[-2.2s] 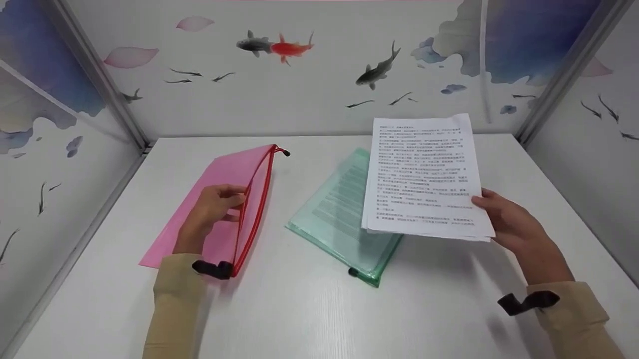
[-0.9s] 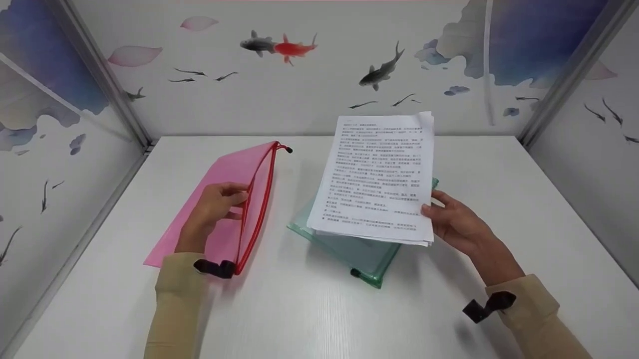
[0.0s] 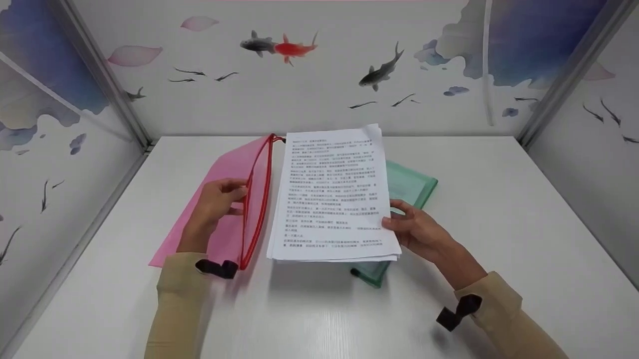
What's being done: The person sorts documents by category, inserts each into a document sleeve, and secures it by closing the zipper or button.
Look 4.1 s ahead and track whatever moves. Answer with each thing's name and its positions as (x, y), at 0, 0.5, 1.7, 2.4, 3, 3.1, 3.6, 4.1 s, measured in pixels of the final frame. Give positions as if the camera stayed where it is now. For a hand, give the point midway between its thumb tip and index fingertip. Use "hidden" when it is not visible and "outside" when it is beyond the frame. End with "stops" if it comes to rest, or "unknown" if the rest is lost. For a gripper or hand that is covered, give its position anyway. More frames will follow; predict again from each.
pink zipper document sleeve: (228, 202) (244, 189) (239, 188) (242, 193) stops
stack of printed white papers: (333, 195) (331, 197) (325, 190) stops
left hand: (255, 187) (273, 175) stops
right hand: (383, 214) (383, 213) (374, 204) stops

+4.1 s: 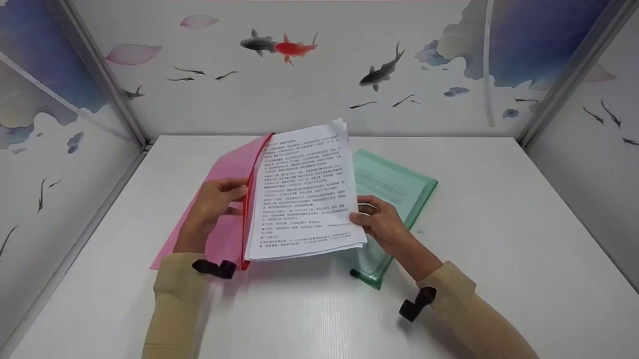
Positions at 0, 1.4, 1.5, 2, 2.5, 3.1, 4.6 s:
pink zipper document sleeve: (221, 202) (218, 202) (221, 202) (222, 204) (224, 205) (227, 205) (235, 205)
stack of printed white papers: (305, 193) (300, 191) (300, 192) (294, 193) (288, 201) (283, 202) (272, 206)
right hand: (353, 209) (348, 207) (348, 207) (338, 206) (330, 211) (321, 214) (287, 210)

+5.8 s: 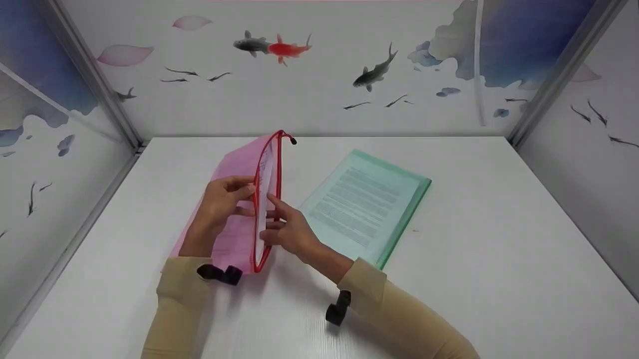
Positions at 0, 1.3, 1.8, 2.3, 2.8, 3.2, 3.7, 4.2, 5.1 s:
pink zipper document sleeve: (236, 204) (244, 204) (244, 204) (245, 204) (246, 205) (248, 207) (248, 212) (240, 216) (238, 219)
stack of printed white papers: (266, 201) (265, 202) (265, 202) (266, 202) (267, 203) (269, 206) (271, 211) (243, 216) (238, 219)
left hand: (261, 184) (262, 184) (261, 186) (263, 185) (263, 186) (266, 187) (273, 196) (279, 208) (294, 190)
right hand: (267, 214) (291, 197) (292, 182) (293, 149) (289, 128) (291, 130) (288, 136) (290, 142) (289, 146)

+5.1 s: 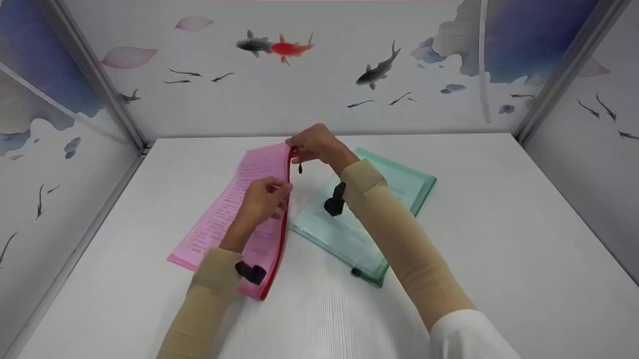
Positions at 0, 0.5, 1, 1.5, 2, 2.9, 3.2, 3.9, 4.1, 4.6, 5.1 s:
pink zipper document sleeve: (243, 218) (243, 216) (243, 216) (244, 214) (244, 210) (257, 202) (263, 194) (262, 188) (263, 187) (264, 189) (273, 191)
stack of printed white papers: (243, 218) (243, 216) (243, 216) (244, 214) (244, 210) (257, 199) (263, 192) (262, 188) (263, 187) (264, 189) (273, 191)
left hand: (297, 189) (312, 171) (308, 174) (305, 178) (303, 185) (289, 214) (288, 214) (308, 193) (311, 190) (320, 197) (307, 216)
right hand: (292, 145) (294, 145) (292, 144) (294, 142) (295, 135) (306, 123) (312, 120) (313, 114) (313, 114) (314, 114) (324, 113)

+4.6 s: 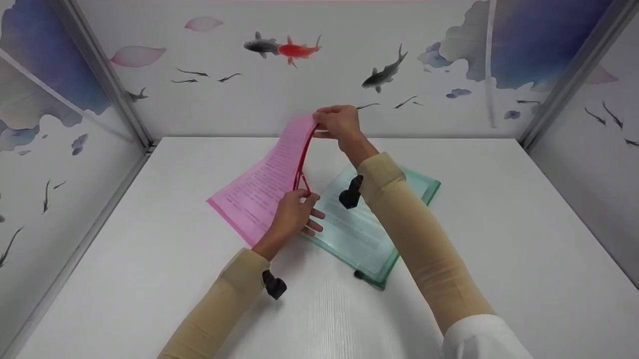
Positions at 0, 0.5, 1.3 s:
pink zipper document sleeve: (269, 189) (277, 191) (284, 191)
stack of printed white papers: (269, 189) (277, 191) (284, 191)
left hand: (324, 199) (311, 217) (283, 271)
right hand: (320, 116) (330, 115) (345, 113)

